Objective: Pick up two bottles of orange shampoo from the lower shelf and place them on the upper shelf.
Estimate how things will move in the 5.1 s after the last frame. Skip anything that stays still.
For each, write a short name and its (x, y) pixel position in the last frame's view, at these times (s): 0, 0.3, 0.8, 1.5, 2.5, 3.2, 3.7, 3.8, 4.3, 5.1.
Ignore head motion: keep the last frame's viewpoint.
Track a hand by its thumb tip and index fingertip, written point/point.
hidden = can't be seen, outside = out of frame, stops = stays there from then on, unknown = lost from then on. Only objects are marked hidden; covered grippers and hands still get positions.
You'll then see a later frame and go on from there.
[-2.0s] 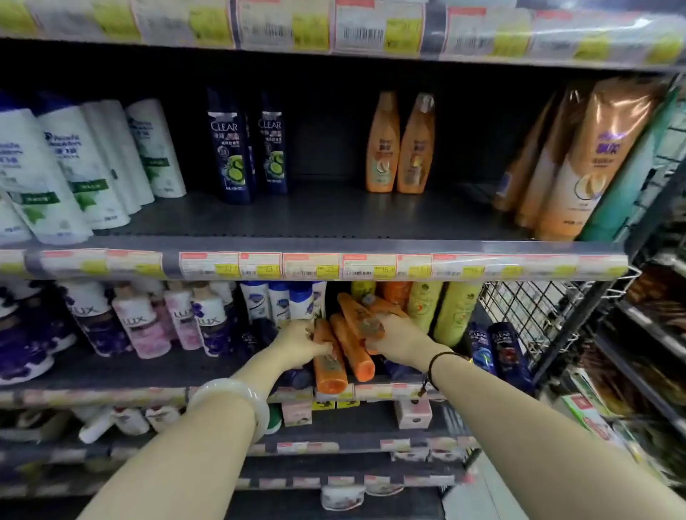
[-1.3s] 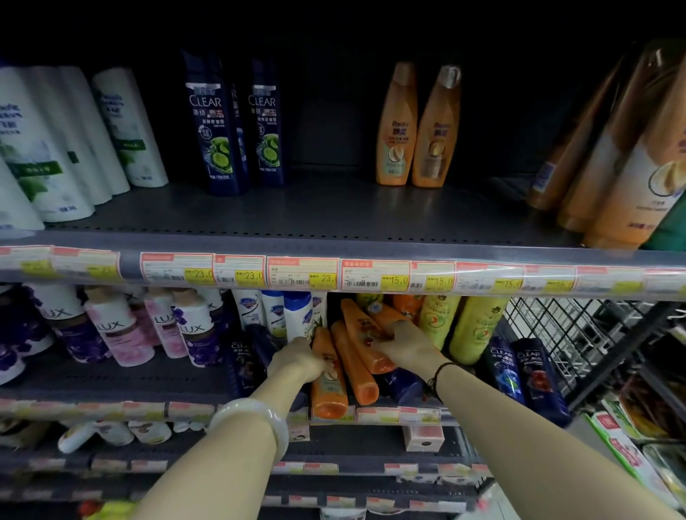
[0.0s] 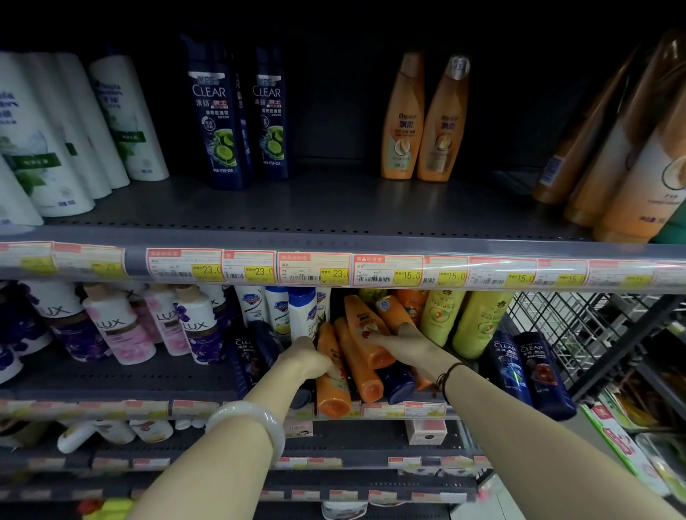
orange Rejoice shampoo bottle: (331, 372) (332, 365) (335, 347) (336, 389) (340, 294) (420, 152) (426, 147) (424, 142) (417, 134) (415, 131)
orange Rejoice shampoo bottle: (369, 332) (368, 333) (371, 329) (374, 363) (419, 277) (487, 142) (480, 149) (475, 145) (465, 136) (465, 132)
left hand: (344, 375)/(323, 360) (336, 376)/(319, 359) (338, 362)/(328, 344) (333, 400)/(336, 369) (338, 310)/(355, 262) (417, 162)/(422, 131) (422, 168)/(416, 126) (421, 167)/(408, 118) (413, 157)/(386, 109) (394, 194)/(384, 173)
right hand: (362, 335)/(382, 327) (363, 338)/(380, 330) (373, 336)/(385, 328) (383, 409)/(375, 367) (412, 330)/(395, 269) (472, 199)/(468, 140) (467, 190)/(465, 145) (462, 185)/(461, 142) (453, 174)/(457, 138) (468, 182)/(471, 165)

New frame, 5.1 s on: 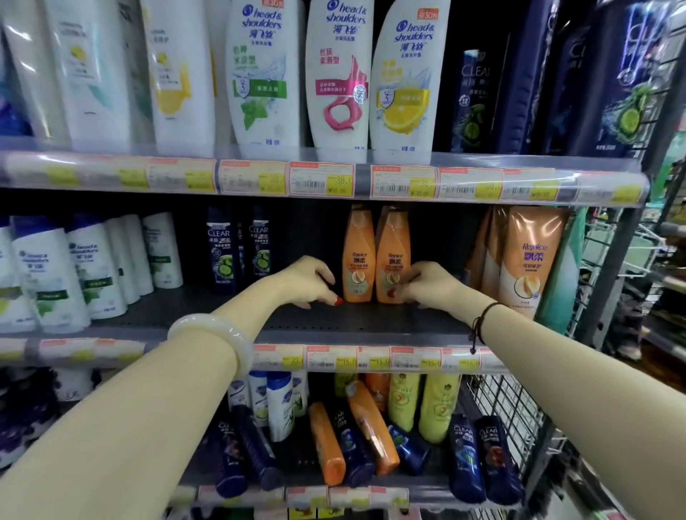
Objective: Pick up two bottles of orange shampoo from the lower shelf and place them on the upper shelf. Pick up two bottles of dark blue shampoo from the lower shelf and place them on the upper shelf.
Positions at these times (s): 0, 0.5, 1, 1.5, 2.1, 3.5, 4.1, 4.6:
dark blue Clear bottle with red picture: (227, 456) (227, 456) (227, 456) (227, 456) (229, 460) (219, 454) (202, 464) (192, 426)
dark blue Clear bottle with lime picture: (255, 447) (255, 447) (255, 447) (255, 447) (254, 449) (250, 451) (240, 460) (232, 434)
left hand: (338, 301)/(335, 285) (308, 364)/(312, 350) (242, 452)/(248, 430) (211, 464)/(211, 452) (234, 449)/(213, 433) (219, 473)/(228, 453) (205, 485)/(216, 445) (187, 454)/(209, 399)
right hand: (390, 292)/(393, 280) (363, 359)/(356, 346) (314, 444)/(314, 424) (257, 450)/(265, 437) (252, 444)/(261, 445) (241, 469)/(238, 449) (228, 475)/(230, 444) (218, 452)/(221, 412)

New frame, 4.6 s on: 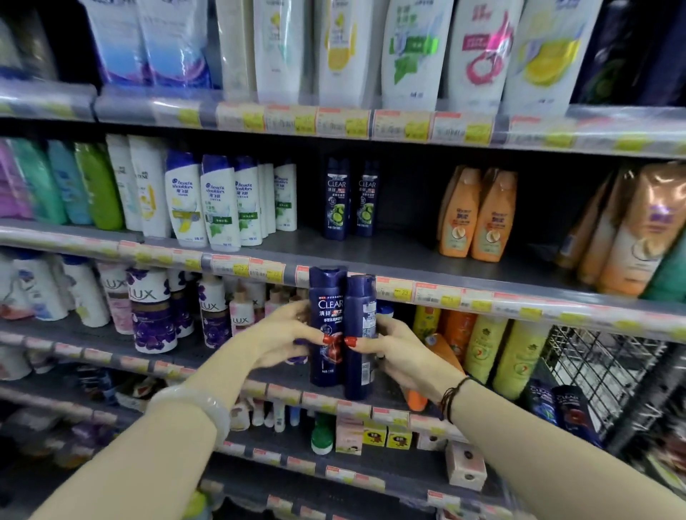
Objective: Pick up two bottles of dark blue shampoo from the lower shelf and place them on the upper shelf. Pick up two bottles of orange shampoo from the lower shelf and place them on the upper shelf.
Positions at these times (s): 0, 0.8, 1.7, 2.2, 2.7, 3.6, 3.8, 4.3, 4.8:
dark blue Clear bottle with red picture: (328, 327) (320, 206) (333, 204) (334, 210) (340, 204) stops
dark blue Clear bottle with lime picture: (360, 337) (350, 220) (363, 214) (365, 214) (369, 206) stops
left hand: (325, 346)/(336, 312) (324, 223)/(329, 195) (328, 218)/(338, 193) (335, 232)/(339, 209) (337, 223)/(334, 209) (332, 232)/(324, 222) (341, 232)/(339, 226) (366, 275)/(369, 268) (384, 359)/(380, 350)
right hand: (349, 348)/(347, 322) (337, 220)/(335, 204) (360, 216)/(360, 193) (355, 237)/(363, 208) (361, 224)/(372, 205) (372, 232)/(383, 227) (382, 239)/(385, 231) (400, 278)/(394, 270) (428, 370)/(426, 360)

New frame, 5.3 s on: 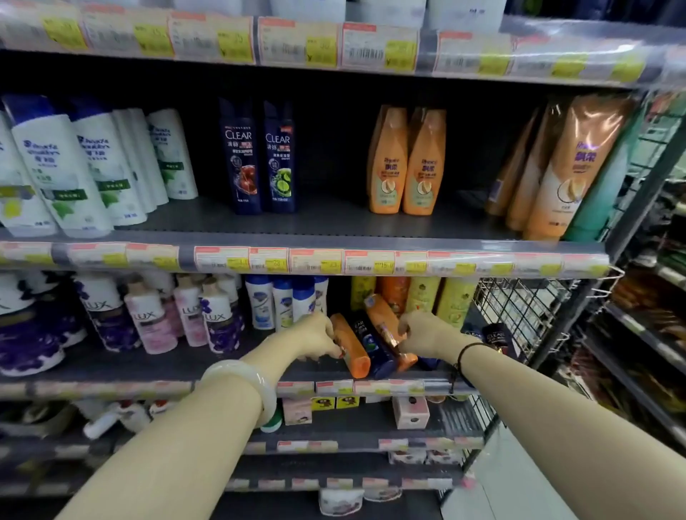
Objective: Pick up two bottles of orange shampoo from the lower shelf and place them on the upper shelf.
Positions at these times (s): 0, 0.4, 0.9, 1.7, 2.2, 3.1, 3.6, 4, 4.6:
orange Rejoice shampoo bottle: (349, 345) (349, 345) (348, 346) (352, 338) (358, 337) (371, 351) (353, 320) (380, 264) (415, 168)
orange Rejoice bottle with 3-in-1 sticker: (388, 330) (388, 330) (390, 333) (390, 330) (394, 330) (410, 351) (396, 325) (426, 274) (462, 172)
left hand: (343, 353)/(335, 346) (354, 340)/(339, 336) (357, 343)/(339, 342) (364, 342)/(342, 333) (377, 350)/(356, 328) (387, 371)/(373, 331) (372, 344)/(357, 292) (397, 283)/(385, 235) (433, 192)/(420, 142)
right hand: (402, 345)/(404, 336) (403, 342)/(407, 338) (387, 334)/(395, 333) (392, 331)/(394, 327) (401, 335)/(398, 324) (410, 365)/(402, 341) (397, 346)/(385, 308) (425, 294)/(414, 250) (453, 195)/(455, 162)

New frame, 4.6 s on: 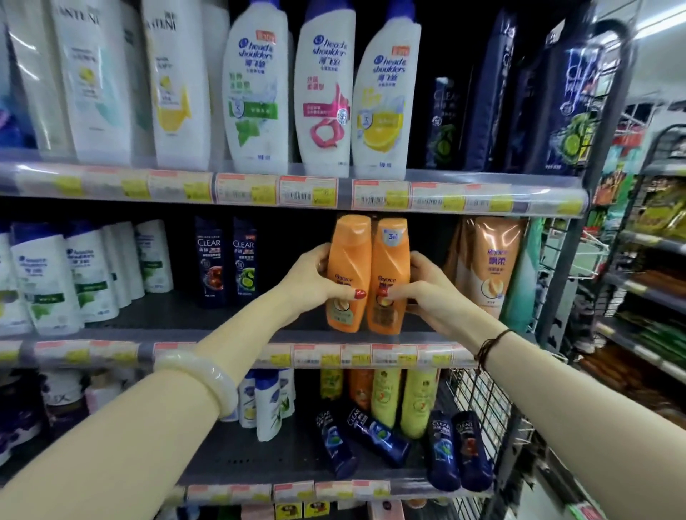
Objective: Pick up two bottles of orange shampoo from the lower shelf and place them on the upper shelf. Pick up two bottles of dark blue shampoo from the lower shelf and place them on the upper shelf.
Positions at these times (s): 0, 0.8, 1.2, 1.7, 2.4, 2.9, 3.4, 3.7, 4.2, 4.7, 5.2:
orange Rejoice bottle with 3-in-1 sticker: (389, 277) (382, 276) (380, 268) stops
left hand: (363, 296)/(353, 253) (352, 301)/(344, 267) (353, 294)/(337, 260) (353, 294)/(336, 271) (345, 331)/(341, 315) (337, 415)/(334, 400) (320, 451)/(313, 436) (328, 449)/(319, 439) (337, 440)/(324, 435) (340, 438)/(325, 432) (351, 440)/(340, 433)
right hand: (384, 296)/(386, 267) (378, 296)/(380, 269) (376, 288)/(382, 270) (378, 291)/(382, 276) (372, 340)/(369, 331) (367, 418)/(364, 407) (377, 447)/(382, 435) (376, 438)/(381, 427) (374, 431)/(377, 417) (376, 427)/(379, 419) (372, 431)/(381, 428)

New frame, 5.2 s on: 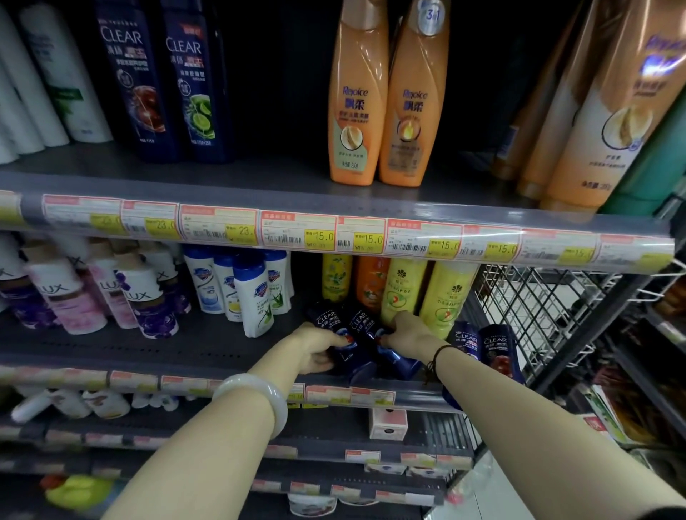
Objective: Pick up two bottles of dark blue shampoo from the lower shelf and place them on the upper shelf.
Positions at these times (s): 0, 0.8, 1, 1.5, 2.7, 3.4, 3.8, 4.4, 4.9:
dark blue Clear bottle with blue-green picture: (339, 340) (335, 331) (336, 333) (317, 356) (130, 54) (78, 72) (105, 78) (96, 72) (88, 69)
dark blue Clear bottle with blue-green picture: (382, 343) (382, 330) (378, 331) (365, 360) (234, 59) (132, 67) (174, 84) (165, 80) (167, 78)
left hand: (352, 346)/(340, 337) (343, 348)/(338, 333) (342, 355)/(338, 331) (314, 388)/(319, 337) (140, 114)/(160, 33) (88, 113)/(99, 61) (115, 108)/(113, 59) (114, 121)/(77, 96) (184, 282)/(193, 264)
right hand: (379, 338)/(391, 336) (386, 339)/(387, 329) (381, 341)/(382, 335) (366, 386)/(361, 334) (248, 121)/(221, 20) (138, 105)/(127, 35) (167, 106)/(184, 67) (184, 127)/(213, 115) (261, 312)/(264, 291)

